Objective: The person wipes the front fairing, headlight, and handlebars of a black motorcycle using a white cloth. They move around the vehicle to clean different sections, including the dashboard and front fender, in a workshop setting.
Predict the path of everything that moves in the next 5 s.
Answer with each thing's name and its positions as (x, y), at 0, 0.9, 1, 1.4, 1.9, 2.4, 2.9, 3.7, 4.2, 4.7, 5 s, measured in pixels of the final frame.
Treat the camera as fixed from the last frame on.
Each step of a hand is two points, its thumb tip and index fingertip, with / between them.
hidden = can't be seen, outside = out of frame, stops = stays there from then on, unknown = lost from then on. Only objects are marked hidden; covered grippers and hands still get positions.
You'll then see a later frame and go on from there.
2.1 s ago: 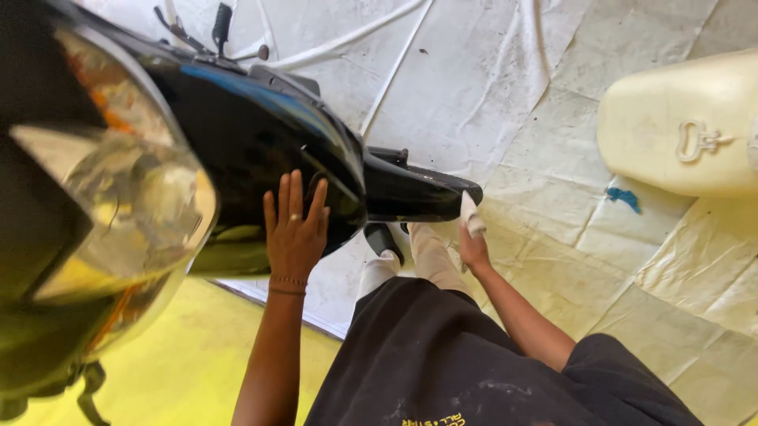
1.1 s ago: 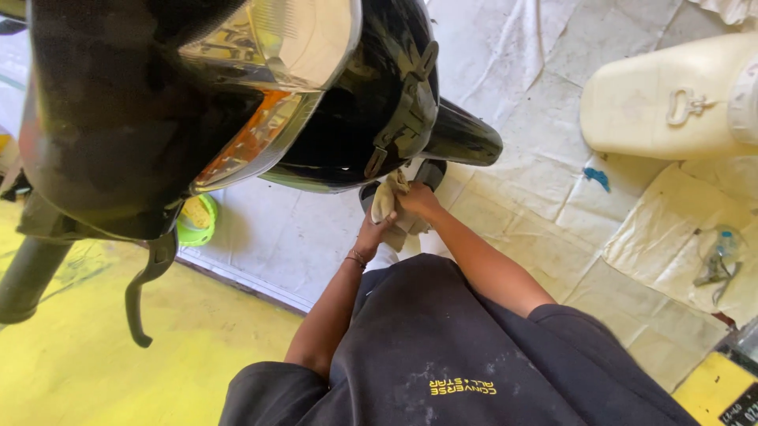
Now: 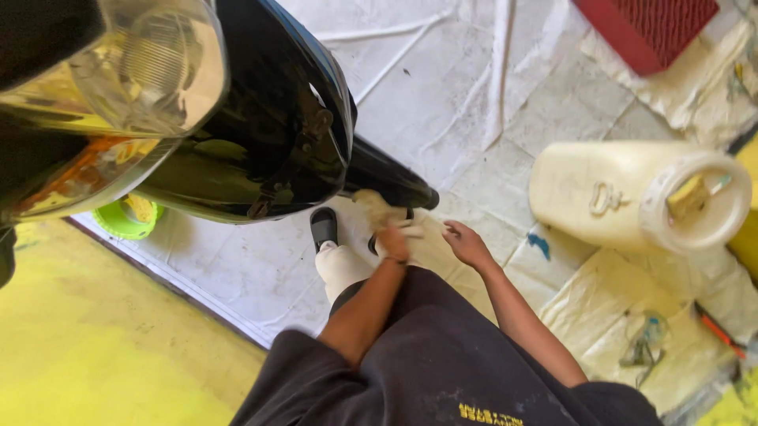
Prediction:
white cloth: (377, 209) (153, 206) (164, 176) (209, 217) outside outside outside outside outside outside outside
left hand: (395, 225)/(391, 225) (201, 218)/(185, 212) (209, 197)/(174, 182) (203, 241)/(207, 220) outside/(3, 175) outside outside outside outside outside outside
right hand: (442, 233)/(443, 223) (334, 197)/(338, 176) (299, 199)/(304, 175) (219, 197)/(233, 164) (145, 270)/(180, 248) outside outside outside outside outside outside

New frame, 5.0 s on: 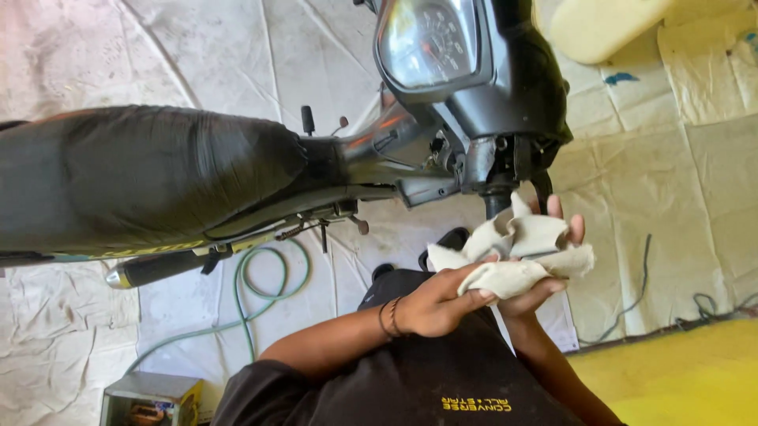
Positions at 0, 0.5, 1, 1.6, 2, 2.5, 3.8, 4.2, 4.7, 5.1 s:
white cloth: (516, 248) (501, 39) (517, 157) (702, 76) (522, 95) (616, 33) (583, 89) (510, 88) (576, 76) outside
black motorcycle handlebar with headlight: (497, 59) (497, 59) (497, 59) (497, 59) (479, 14) (472, 37) (470, 63) (486, 53) (474, 69) (455, 102)
left hand: (485, 284)/(492, 281) (498, 109)/(515, 53) (487, 223)/(505, 178) (551, 58)/(530, 13) (490, 80)/(463, 27) (565, 85)/(520, 34) (473, 95)/(435, 44) (468, 80)/(430, 41) (501, 62)/(458, 24) (502, 45)/(463, 9)
right hand: (565, 278)/(581, 219) (525, 252)/(551, 199) (533, 257)/(601, 189) (677, 90)/(681, 59) (518, 127)/(513, 94) (618, 37)/(590, 38) (584, 90)/(582, 97) (519, 110)/(487, 101) (595, 79)/(559, 67) (542, 38)/(513, 3)

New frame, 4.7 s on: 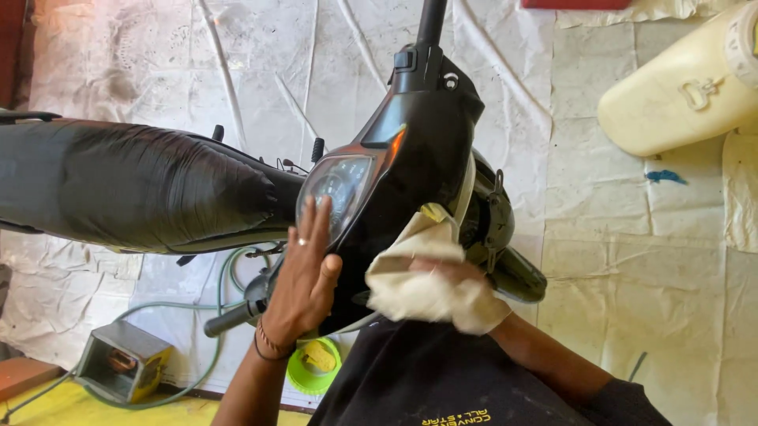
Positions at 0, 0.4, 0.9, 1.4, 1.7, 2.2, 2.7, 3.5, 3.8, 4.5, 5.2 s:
white cloth: (429, 275) (421, 175) (545, 124) (429, 261) (485, 260) (417, 284) (511, 228) (422, 216) (468, 233) (469, 226) (440, 134)
black motorcycle handlebar with headlight: (391, 201) (375, 223) (391, 199) (385, 196) (394, 205) (390, 171) (388, 182) (373, 171) (371, 182) stops
left hand: (343, 251)/(331, 193) (377, 217)/(350, 172) (408, 186)/(381, 170) (404, 185)/(378, 178) (376, 249)/(353, 219) (221, 264)/(231, 282) (279, 329)/(270, 344) (393, 288)/(355, 256) (385, 288)/(348, 271) (471, 249)/(465, 239) (505, 165)/(459, 143)
right hand: (443, 285)/(419, 258) (416, 222)/(403, 178) (504, 167)/(509, 148) (424, 288)/(421, 257) (506, 261)/(487, 252) (404, 298)/(410, 277) (490, 255)/(470, 262) (427, 257)/(443, 224) (466, 251)/(462, 229) (469, 236)/(464, 227) (437, 166)/(410, 135)

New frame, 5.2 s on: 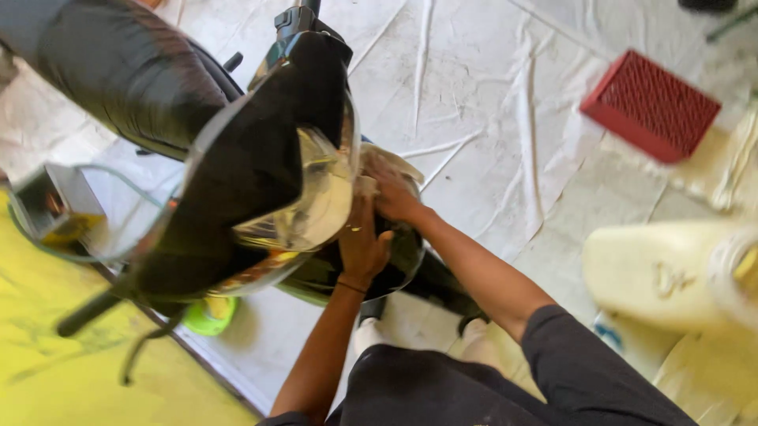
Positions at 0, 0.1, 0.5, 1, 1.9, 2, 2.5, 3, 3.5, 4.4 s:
white cloth: (388, 172) (371, 155) (412, 192) (394, 175) (395, 184) (379, 171) (432, 256) (457, 205) (428, 272) (311, 325)
left hand: (393, 231)/(371, 188) (392, 231)/(363, 187) (406, 207)/(371, 180) (411, 207)/(371, 179) (413, 214)/(367, 183) (411, 212)/(365, 182) (413, 212)/(372, 179) (411, 303)/(378, 297) (374, 308)/(343, 292) (305, 322)/(319, 313)
right hand: (371, 198)/(360, 157) (356, 186)/(344, 148) (418, 210)/(399, 192) (396, 199)/(378, 181) (410, 208)/(383, 208) (384, 191)/(359, 180) (426, 265)/(422, 233) (449, 231)/(450, 212) (431, 303)/(422, 274) (286, 331)/(315, 296)

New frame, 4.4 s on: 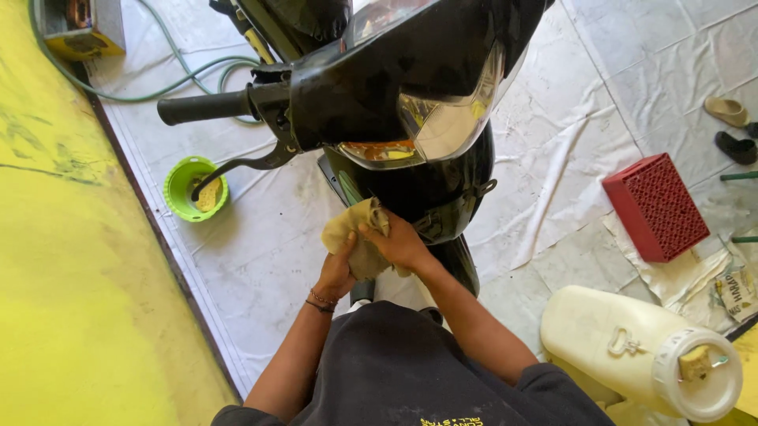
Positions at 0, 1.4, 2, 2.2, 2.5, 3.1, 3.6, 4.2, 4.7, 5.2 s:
white cloth: (360, 234) (298, 185) (400, 256) (365, 288) (335, 282) (322, 221) (376, 246) (367, 238) (359, 232) (387, 228)
left hand: (352, 230)/(359, 231) (321, 200)/(310, 190) (384, 268)/(392, 260) (372, 272)/(370, 266) (350, 272)/(340, 263) (317, 164)/(317, 137) (293, 144)/(295, 148) (320, 203)/(341, 207) (359, 201)/(379, 203) (359, 175)/(379, 173)
right hand: (357, 222)/(376, 210) (425, 214)/(439, 189) (378, 313)/(391, 300) (382, 315)/(405, 313) (362, 301)/(348, 270) (348, 221)/(338, 226) (391, 263)/(396, 246) (336, 205)/(327, 204) (377, 222)/(376, 214) (362, 223)/(373, 228)

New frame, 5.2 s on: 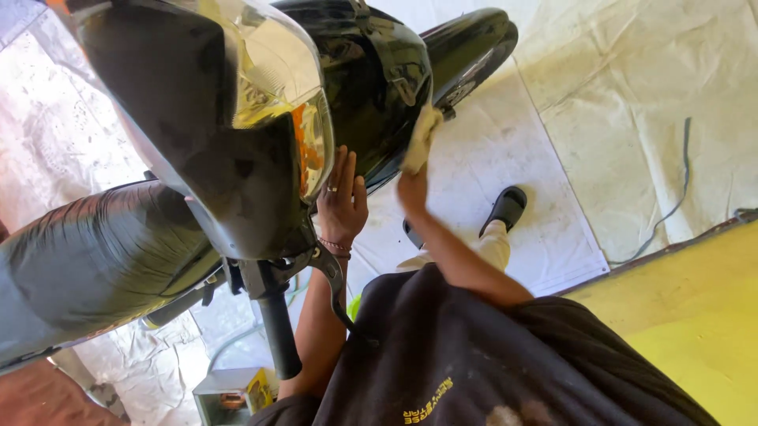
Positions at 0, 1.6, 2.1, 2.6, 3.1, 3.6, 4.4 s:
white cloth: (420, 137) (339, 255) (452, 121) (411, 81) (517, 21) (481, 1) (498, 22)
left hand: (358, 179)/(355, 155) (253, 361)/(252, 289) (401, 225)/(393, 208) (435, 115)/(420, 103) (484, 91)/(470, 79) (451, 98)/(427, 111) (445, 120)/(432, 125)
right hand: (415, 168)/(421, 155) (343, 206)/(325, 211) (435, 147)/(433, 159) (427, 86)/(409, 84) (511, 28)/(527, 39) (482, 40)/(461, 10) (522, 63)/(487, 48)

